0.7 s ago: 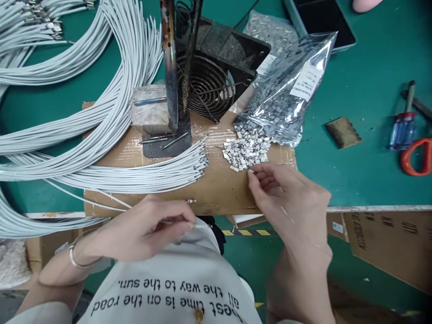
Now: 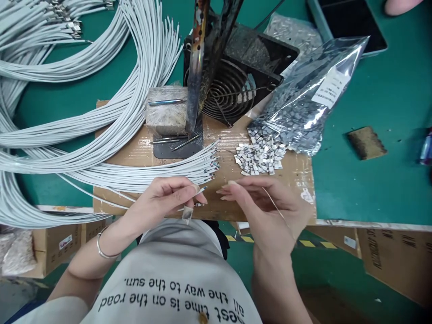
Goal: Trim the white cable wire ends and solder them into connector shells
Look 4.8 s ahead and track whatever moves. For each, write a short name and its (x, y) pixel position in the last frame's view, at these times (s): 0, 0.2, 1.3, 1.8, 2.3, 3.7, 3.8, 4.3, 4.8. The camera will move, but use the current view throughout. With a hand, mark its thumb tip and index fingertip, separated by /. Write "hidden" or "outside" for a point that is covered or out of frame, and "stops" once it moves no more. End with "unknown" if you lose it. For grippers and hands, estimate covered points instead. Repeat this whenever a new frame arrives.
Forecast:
thin solder wire: (275, 205) (263, 206) (280, 240) (266, 207) (265, 226) (240, 208) (247, 206) (247, 206) (247, 210)
white cable: (194, 193) (194, 193) (185, 204) (184, 193) (186, 192) (176, 182) (175, 182) (177, 184) (173, 182)
small metal connector shell: hidden hidden (207, 215) (210, 196) (210, 192) (200, 178) stops
left hand: (202, 185)/(203, 203) (203, 187)/(202, 204) (210, 218)/(203, 222) (206, 196)/(198, 205) (199, 193)/(197, 198) (198, 174)/(195, 182) (197, 177)/(194, 182) (198, 180)/(195, 184) (195, 177)/(192, 183)
right hand: (225, 183)/(234, 182) (220, 182)/(223, 179) (214, 211)/(206, 218) (215, 195)/(212, 195) (211, 195)/(207, 192) (206, 185)/(202, 177) (210, 183)/(207, 176) (208, 185)/(205, 181) (212, 184)/(207, 177)

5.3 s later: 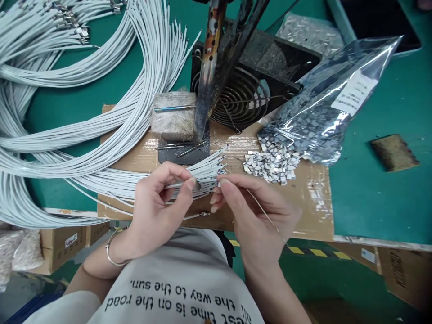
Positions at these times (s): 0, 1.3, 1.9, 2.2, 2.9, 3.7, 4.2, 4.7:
thin solder wire: (266, 214) (257, 211) (256, 211) (259, 218) (248, 202) (254, 191) stops
white cable: (175, 185) (178, 187) (178, 187) (176, 181) (173, 165) (172, 158) stops
small metal connector shell: (198, 184) (202, 182) (202, 181) (201, 176) (199, 155) (200, 145) stops
left hand: (194, 179)/(191, 185) (192, 186)/(195, 190) (194, 185)/(195, 190) (191, 177)/(192, 183) (190, 159)/(190, 164) (190, 150)/(189, 154) stops
right hand: (221, 182)/(220, 178) (207, 181)/(205, 181) (205, 182)/(202, 181) (234, 175)/(220, 158) (212, 172)/(218, 179) (217, 158)/(219, 168) stops

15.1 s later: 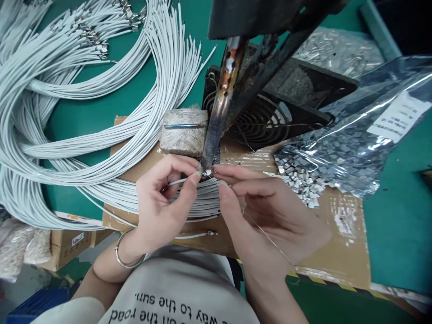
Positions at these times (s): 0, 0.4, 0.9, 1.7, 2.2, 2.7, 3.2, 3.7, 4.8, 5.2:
thin solder wire: (267, 236) (266, 237) (267, 236) (265, 237) (264, 237) (263, 244) (261, 243) (265, 254) stops
white cable: (178, 182) (177, 182) (177, 182) (177, 182) (177, 184) (190, 188) (181, 205) (187, 216) (187, 218) (188, 220)
small metal connector shell: (208, 172) (208, 172) (208, 173) (207, 173) (207, 174) (206, 182) (212, 194) (214, 206) stops
left hand: (199, 173)/(200, 182) (199, 174)/(199, 182) (200, 174)/(201, 182) (199, 174)/(199, 183) (197, 176)/(199, 182) (194, 192)/(201, 192) (198, 200)/(201, 204) (201, 214)/(201, 214) (201, 215)/(200, 217) (195, 215)/(201, 223)
right hand: (221, 187)/(224, 195) (219, 188)/(222, 194) (218, 187)/(222, 194) (217, 190)/(219, 194) (217, 190)/(220, 197) (217, 195)/(221, 203) (225, 189)/(216, 201) (223, 199)/(218, 215) (223, 201)/(217, 217) (223, 203)/(217, 218)

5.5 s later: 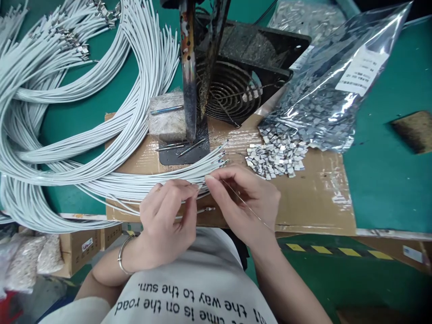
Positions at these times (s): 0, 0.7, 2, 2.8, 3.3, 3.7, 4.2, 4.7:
thin solder wire: (250, 210) (255, 212) (334, 200) (324, 237) (278, 206) (270, 218) stops
white cable: (185, 198) (184, 198) (196, 203) (213, 194) hidden hidden hidden hidden
small metal connector shell: (204, 184) (209, 185) (213, 199) (231, 192) hidden hidden hidden hidden
small metal connector shell: hidden hidden hidden (257, 188) (223, 192) (211, 195) stops
left hand: (188, 192)/(201, 198) (193, 193)/(197, 197) (185, 205)/(191, 205) (206, 195)/(208, 208) stops
right hand: (206, 177)/(209, 188) (215, 175)/(214, 194) (384, 169)/(281, 177) (252, 193)/(258, 197) (223, 187)/(223, 190) (215, 196)/(210, 195) (213, 199)/(207, 197) (212, 199)/(209, 197)

